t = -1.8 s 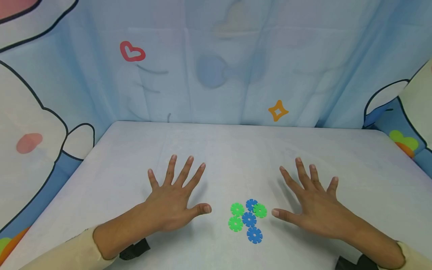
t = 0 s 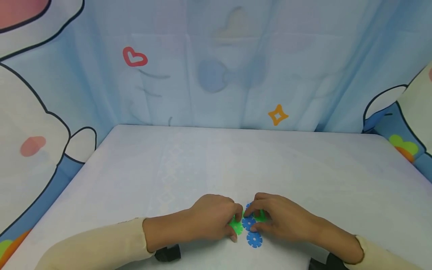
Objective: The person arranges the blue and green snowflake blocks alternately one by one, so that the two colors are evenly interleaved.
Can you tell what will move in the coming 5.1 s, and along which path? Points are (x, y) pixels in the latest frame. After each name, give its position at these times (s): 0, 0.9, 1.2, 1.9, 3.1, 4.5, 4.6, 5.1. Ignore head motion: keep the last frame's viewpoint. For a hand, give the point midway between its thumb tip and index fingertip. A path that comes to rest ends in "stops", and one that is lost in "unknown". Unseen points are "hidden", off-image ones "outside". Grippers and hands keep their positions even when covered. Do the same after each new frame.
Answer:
green snowflake block: (236, 227) (236, 230) (237, 230) (236, 231) (239, 238) (240, 236) stops
blue snowflake block: (249, 223) (251, 228) (253, 227) (260, 229) (260, 229) (254, 233) stops
blue snowflake block: (254, 239) (259, 244) (260, 246) (260, 246) (260, 246) (258, 251) stops
right hand: (258, 222) (260, 226) (261, 227) (268, 229) (267, 228) (261, 231) stops

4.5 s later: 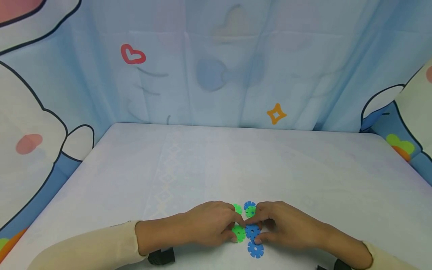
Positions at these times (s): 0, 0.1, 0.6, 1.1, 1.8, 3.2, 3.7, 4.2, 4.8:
green snowflake block: (238, 234) (238, 234) (237, 232) (234, 228) (222, 185) (208, 181) stops
blue snowflake block: (252, 232) (252, 232) (253, 229) (251, 225) (248, 184) (223, 181) stops
left hand: (252, 231) (252, 231) (249, 229) (245, 229) (234, 186) (221, 180) stops
right hand: (259, 230) (259, 229) (260, 227) (259, 223) (258, 186) (236, 179) stops

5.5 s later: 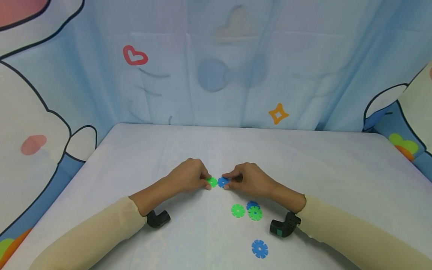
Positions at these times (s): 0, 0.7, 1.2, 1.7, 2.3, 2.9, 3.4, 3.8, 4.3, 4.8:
green snowflake block: (255, 213) (255, 213) (255, 213) (255, 213) (254, 213) (255, 213) (255, 214) (254, 212) (251, 190) (240, 183)
left hand: (223, 183) (222, 183) (231, 177) (235, 178) stops
right hand: (235, 180) (235, 181) (239, 180) (261, 199) (263, 209) (263, 211) (264, 213) (264, 210) (261, 190) (250, 182)

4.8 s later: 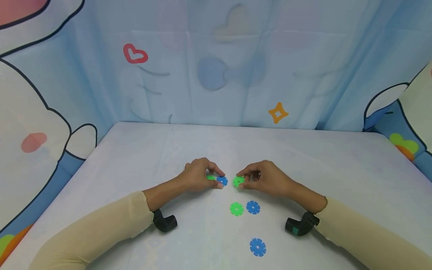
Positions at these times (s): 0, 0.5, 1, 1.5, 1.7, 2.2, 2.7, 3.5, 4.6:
left hand: (235, 180) (235, 180) (235, 180) (235, 180) (235, 180) (235, 180) (235, 179) (235, 180) (245, 180)
right hand: (249, 181) (245, 179) (245, 180) (244, 180) (244, 180) (245, 180) (245, 180) (246, 179) (262, 206)

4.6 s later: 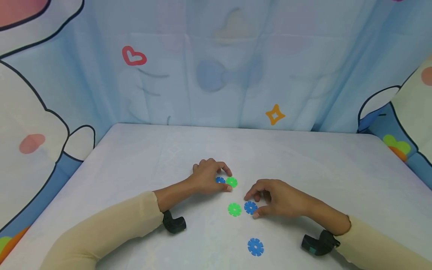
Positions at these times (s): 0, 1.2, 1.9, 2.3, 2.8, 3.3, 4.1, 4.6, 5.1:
blue snowflake block: (250, 208) (252, 208) (251, 210) (251, 209) (251, 210) (251, 210) (247, 192) (244, 182) (243, 182)
right hand: (260, 206) (263, 206) (261, 208) (260, 208) (261, 209) (261, 209) (257, 190) (256, 181) (255, 181)

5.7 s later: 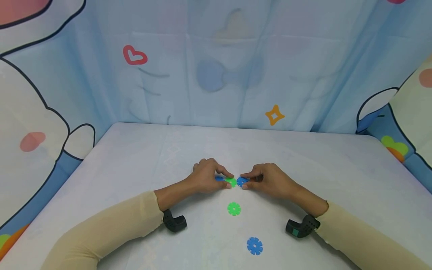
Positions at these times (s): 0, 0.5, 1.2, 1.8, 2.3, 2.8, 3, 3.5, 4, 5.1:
left hand: (244, 180) (244, 180) (243, 180) (244, 180) (244, 180) (244, 180) (244, 180) (244, 180) (244, 180) (254, 180)
right hand: (253, 181) (253, 181) (253, 181) (253, 181) (253, 182) (253, 181) (253, 181) (253, 181) (254, 184) (244, 208)

